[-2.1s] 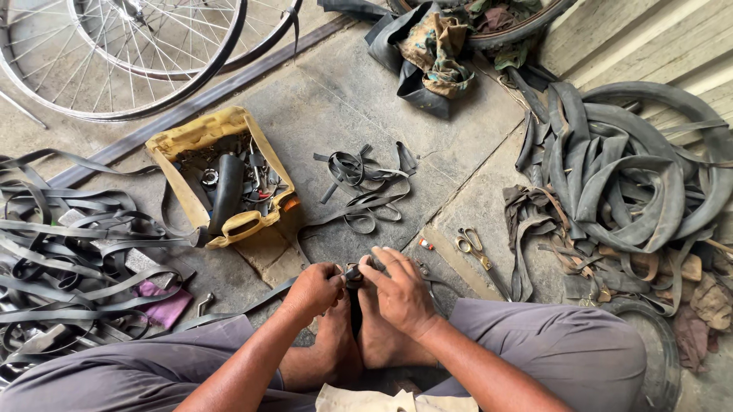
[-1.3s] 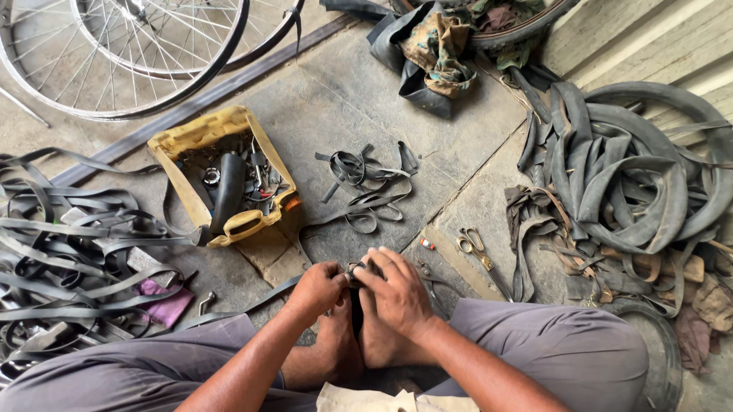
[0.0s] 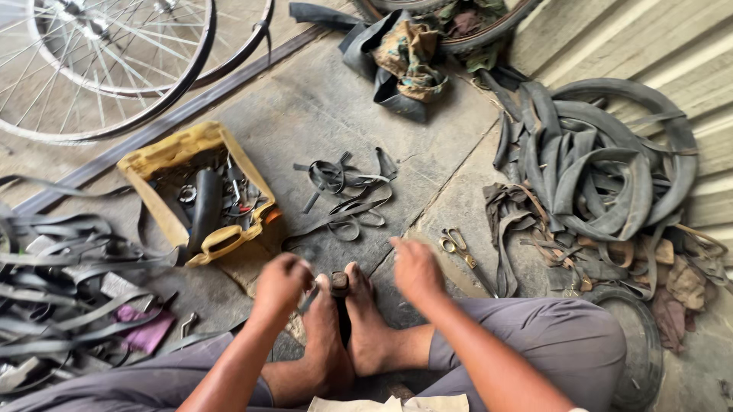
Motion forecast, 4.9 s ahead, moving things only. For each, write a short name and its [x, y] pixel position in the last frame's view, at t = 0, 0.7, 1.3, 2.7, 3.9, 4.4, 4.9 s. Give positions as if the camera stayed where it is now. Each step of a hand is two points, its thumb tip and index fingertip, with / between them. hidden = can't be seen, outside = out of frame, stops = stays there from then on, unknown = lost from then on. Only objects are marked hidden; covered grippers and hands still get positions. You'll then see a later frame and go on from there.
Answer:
long black rubber strip: [307, 293] [280, 239] [271, 223] [270, 218] [293, 226] [329, 248] [336, 251]
left hand: [304, 263]/[306, 267] [284, 233]/[289, 226] [273, 224]/[275, 215] [270, 228]/[277, 220] [291, 232]/[297, 236] [319, 253]/[319, 253] [322, 258]/[320, 256]
right hand: [399, 255]/[396, 240] [295, 325]/[287, 282] [299, 310]/[300, 267] [305, 306]/[301, 281] [317, 306]/[323, 302] [340, 253]/[331, 246] [336, 263]/[326, 249]

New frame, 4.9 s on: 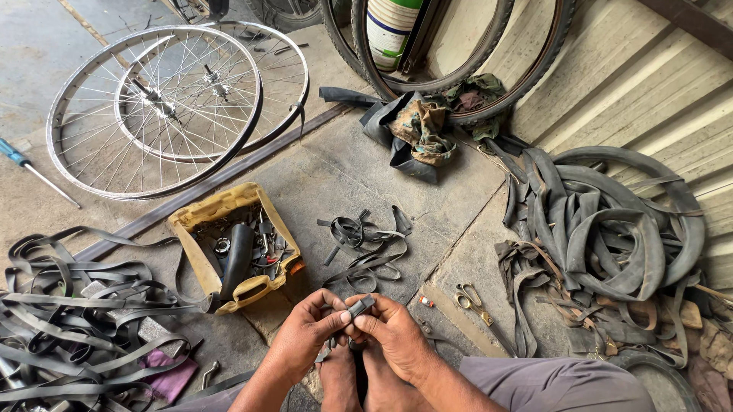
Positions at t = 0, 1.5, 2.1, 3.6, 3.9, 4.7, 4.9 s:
long black rubber strip: [360, 307] [359, 318] [340, 302] [340, 313] [340, 311] [355, 338] [353, 338]
left hand: [347, 313]/[344, 311] [353, 321]/[349, 325] [334, 309]/[340, 306] [336, 317]/[344, 316] [339, 321]/[343, 319] [355, 335]/[358, 339] [352, 341]/[352, 340]
right hand: [359, 318]/[350, 304] [358, 322]/[359, 317] [360, 298]/[362, 295] [345, 309]/[352, 305] [340, 307]/[356, 284] [432, 283]/[434, 270] [493, 329]/[499, 320]

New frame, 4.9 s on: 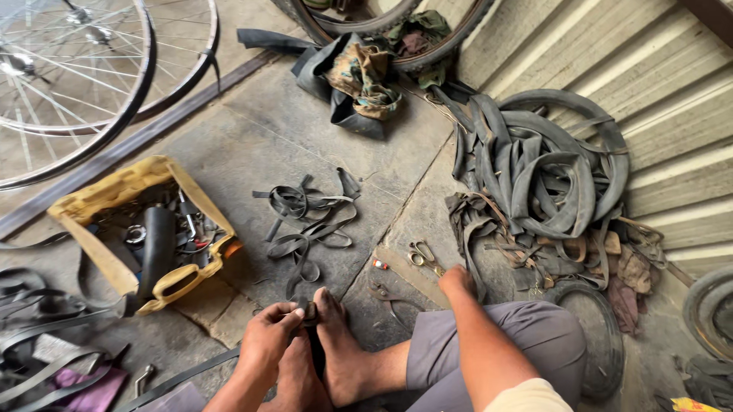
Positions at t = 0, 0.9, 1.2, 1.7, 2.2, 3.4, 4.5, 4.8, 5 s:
large brass-handled scissors: [438, 270] [380, 239] [302, 297] [304, 300] [296, 311] [298, 313] [312, 301] [314, 301] [341, 278]
long black rubber strip: [301, 308] [293, 304] [292, 303] [294, 304] [294, 312] [293, 318] [293, 310] [294, 307] [286, 301]
left hand: [299, 312]/[300, 310] [294, 306]/[290, 295] [293, 316]/[286, 292] [292, 314]/[287, 291] [292, 314]/[290, 294] [293, 312]/[292, 296] [296, 316]/[294, 294] [296, 315]/[295, 293] [281, 307]/[282, 289]
right hand: [439, 272]/[445, 263] [369, 252]/[371, 245] [312, 301]/[317, 292] [314, 312]/[320, 297] [313, 316]/[317, 299] [319, 317]/[322, 304] [332, 313]/[325, 295] [336, 315]/[327, 294] [358, 297]/[360, 285]

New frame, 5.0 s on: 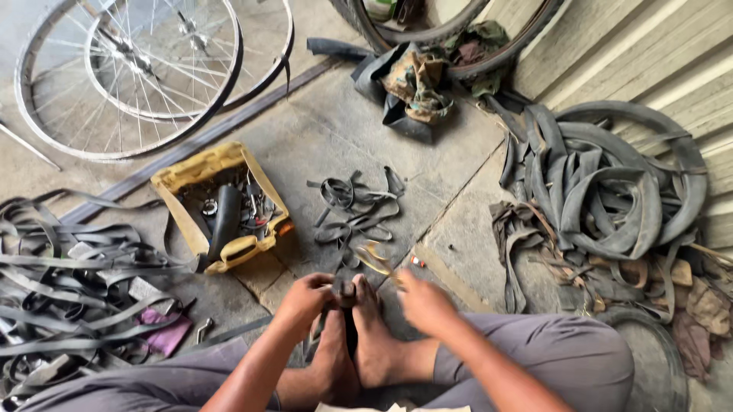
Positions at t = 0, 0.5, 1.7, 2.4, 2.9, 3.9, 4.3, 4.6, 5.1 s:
large brass-handled scissors: [392, 274] hidden [399, 317] stops
long black rubber strip: [338, 288] [342, 286] [291, 235] [300, 271] [295, 284] [319, 268] [351, 230] [369, 216] [337, 238]
left hand: [333, 292]/[335, 277] [342, 294]/[344, 285] [124, 226]/[111, 209] [271, 288]/[267, 282] [290, 289]/[285, 284] [324, 276]/[324, 263] [305, 267]/[292, 276] [299, 271]/[288, 282] [297, 265]/[299, 268]
right hand: [404, 296]/[408, 285] [347, 288]/[346, 267] [353, 248]/[354, 245] [330, 259]/[334, 257] [332, 255]/[334, 253] [321, 267]/[322, 265] [408, 195]/[409, 193] [445, 169]/[448, 165] [380, 212]/[376, 199]

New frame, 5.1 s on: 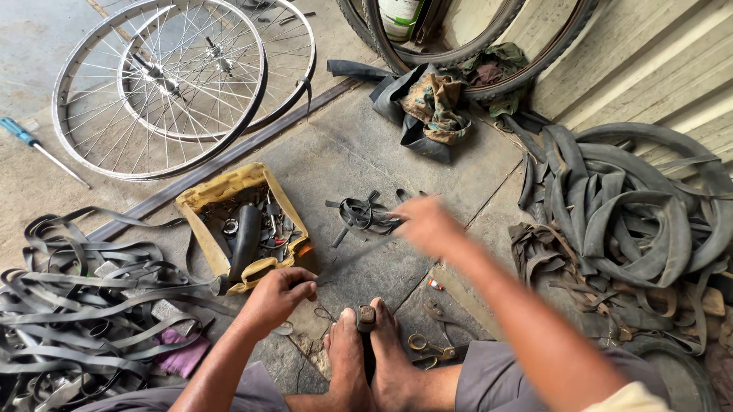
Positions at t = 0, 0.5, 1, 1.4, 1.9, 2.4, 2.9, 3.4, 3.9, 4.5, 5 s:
large brass-handled scissors: [444, 353] [444, 353] [444, 353] [444, 353] [444, 353] [444, 353] [444, 353] [451, 345] [401, 302] [387, 300] [388, 300]
long black rubber strip: [355, 257] [347, 272] [394, 265] [386, 255] [383, 260] [367, 274] [323, 257] [336, 270] [326, 291] [329, 285] [316, 272]
left hand: [316, 284]/[317, 287] [310, 275]/[326, 273] [329, 293]/[345, 289] [335, 289]/[342, 271] [355, 284]/[356, 281] [356, 286]/[354, 284] [329, 275]/[328, 271] [334, 279]/[336, 277] [332, 283]/[333, 283] [324, 274]/[330, 277] [313, 265]/[314, 268]
right hand: [399, 232]/[395, 218] [345, 261]/[356, 252] [387, 262]/[401, 249] [392, 259]/[404, 228] [391, 260]/[399, 219] [379, 258]/[371, 257] [426, 305]/[426, 305] [451, 340]/[453, 344] [413, 297]/[411, 288] [410, 326]/[416, 304] [408, 323]/[417, 308]

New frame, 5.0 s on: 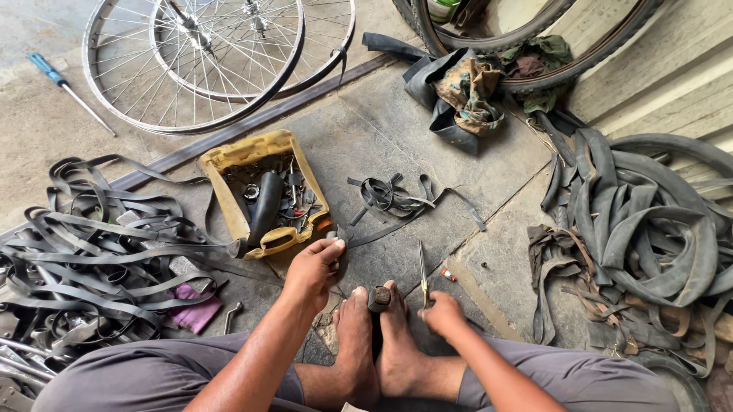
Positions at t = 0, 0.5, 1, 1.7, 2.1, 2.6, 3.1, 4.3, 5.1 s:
large brass-handled scissors: [425, 286] [357, 288] [325, 295] [344, 291] [357, 289] [369, 294] [384, 290] [385, 293] [462, 324]
long black rubber strip: [341, 250] [360, 251] [359, 249] [359, 251] [357, 248] [357, 243] [364, 243] [361, 254] [345, 246]
left hand: [340, 242]/[340, 245] [354, 242]/[353, 245] [357, 243]/[355, 247] [358, 245]/[357, 250] [359, 244]/[357, 250] [358, 241]/[358, 246] [369, 248]/[365, 253] [367, 256]/[363, 264] [341, 232]/[346, 234]
right hand: [420, 313]/[429, 299] [399, 322]/[389, 315] [366, 333]/[370, 319] [364, 334]/[375, 329] [365, 339]/[382, 334] [369, 342]/[382, 337] [369, 333]/[381, 324] [380, 346]/[393, 341] [472, 359]/[476, 324]

